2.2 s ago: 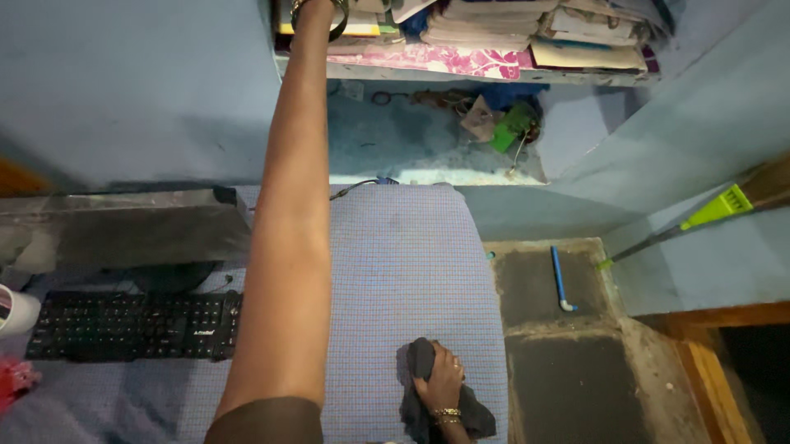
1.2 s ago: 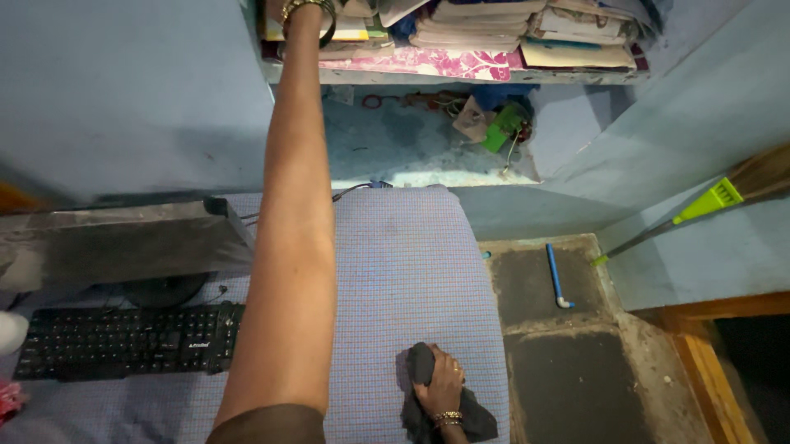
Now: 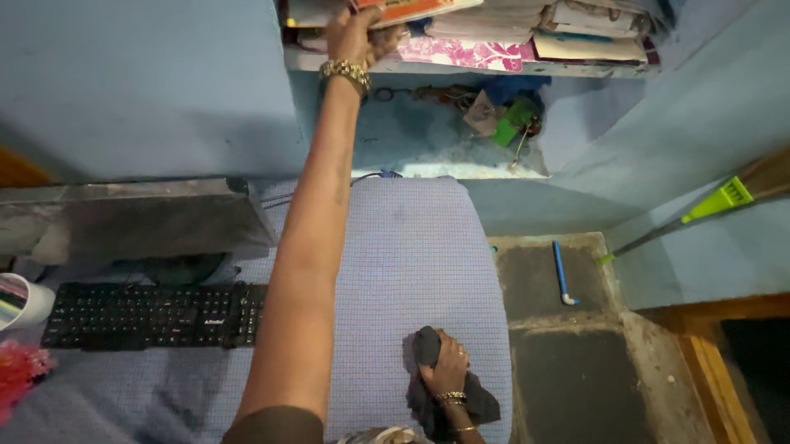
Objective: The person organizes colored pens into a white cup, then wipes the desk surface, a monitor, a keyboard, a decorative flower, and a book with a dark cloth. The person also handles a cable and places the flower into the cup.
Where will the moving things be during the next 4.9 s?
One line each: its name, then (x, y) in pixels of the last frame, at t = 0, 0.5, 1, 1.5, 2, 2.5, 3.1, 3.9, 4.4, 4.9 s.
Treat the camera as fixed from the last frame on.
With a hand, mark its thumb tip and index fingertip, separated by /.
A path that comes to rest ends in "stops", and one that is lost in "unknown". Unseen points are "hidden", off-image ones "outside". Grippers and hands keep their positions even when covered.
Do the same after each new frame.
colorful paperback notebook: (413, 7) (410, 101) (381, 295) (378, 325) (382, 315) (383, 325) (384, 330) (384, 326) (378, 327) (372, 325)
dark cleaning cloth: (441, 382) (444, 380) (454, 373) (429, 360) (380, 359) (395, 311) (376, 311) (384, 322) (372, 376) (385, 394)
left hand: (380, 9)/(376, 7) (387, 138)/(380, 126) (363, 350)/(362, 337) (362, 376)/(360, 361) (362, 378)/(361, 368) (364, 379)/(361, 370) (365, 383)/(363, 371) (359, 377)/(360, 367) (315, 360)/(353, 363) (348, 376)/(352, 367)
right hand: (422, 362)/(440, 331) (425, 358)/(443, 329) (465, 345)/(480, 327) (432, 347)/(454, 328) (364, 384)/(351, 362) (380, 329)/(368, 306) (365, 331)/(346, 309) (369, 342)/(358, 320) (360, 411)/(342, 385) (387, 432)/(361, 415)

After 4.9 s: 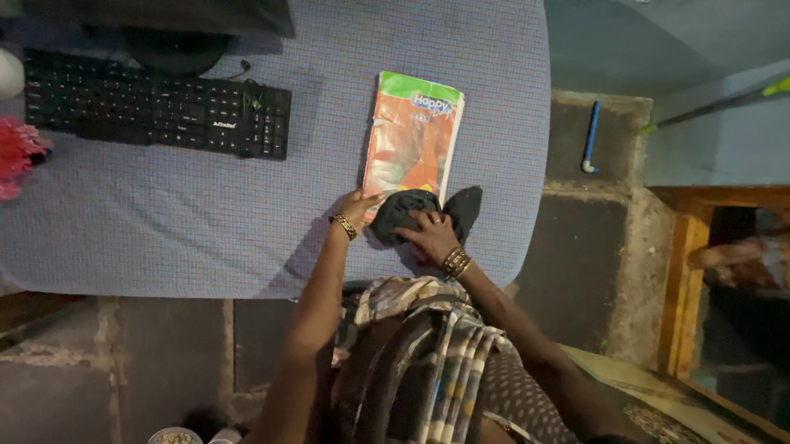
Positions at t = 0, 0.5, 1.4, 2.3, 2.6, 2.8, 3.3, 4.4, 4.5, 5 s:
colorful paperback notebook: (412, 150) (385, 125) (418, 157) (416, 158) (416, 158) (416, 158) (416, 158) (416, 158) (416, 158) (423, 168)
dark cleaning cloth: (420, 215) (473, 220) (508, 210) (414, 160) (427, 124) (449, 116) (431, 131) (425, 216) (427, 223) (491, 213)
left hand: (381, 196)/(384, 190) (368, 170)/(366, 165) (435, 214)/(422, 184) (403, 226)/(368, 182) (409, 227)/(365, 180) (409, 226)/(365, 180) (407, 225)/(367, 178) (388, 204)/(361, 178) (388, 205)/(360, 178) (383, 195)/(361, 172)
right hand: (416, 247)/(395, 229) (468, 238)/(461, 212) (513, 213)/(528, 193) (394, 185)/(385, 161) (413, 146)/(402, 118) (429, 133)/(429, 101) (410, 152)/(407, 122) (425, 254)/(404, 242) (433, 257)/(411, 248) (484, 232)/(488, 210)

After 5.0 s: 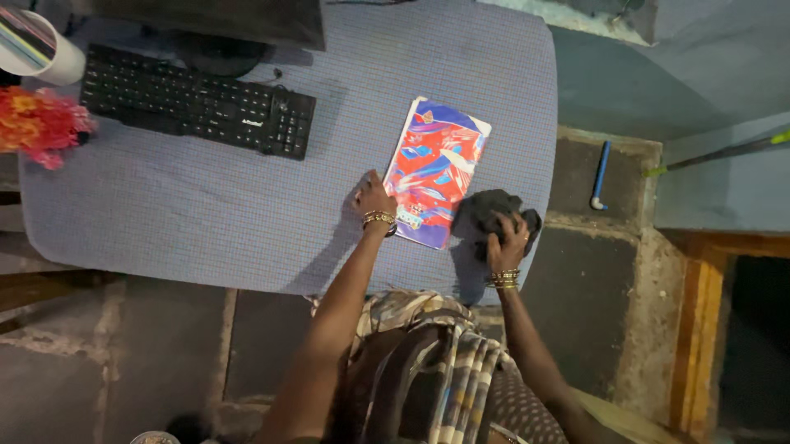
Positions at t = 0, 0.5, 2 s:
colorful paperback notebook: (433, 173) (396, 144) (362, 130)
dark cleaning cloth: (497, 218) (486, 218) (484, 187)
left hand: (393, 199)/(373, 175) (363, 158)/(361, 153) (407, 59)/(406, 50)
right hand: (490, 237)/(495, 215) (475, 230)/(482, 209) (467, 195)/(478, 170)

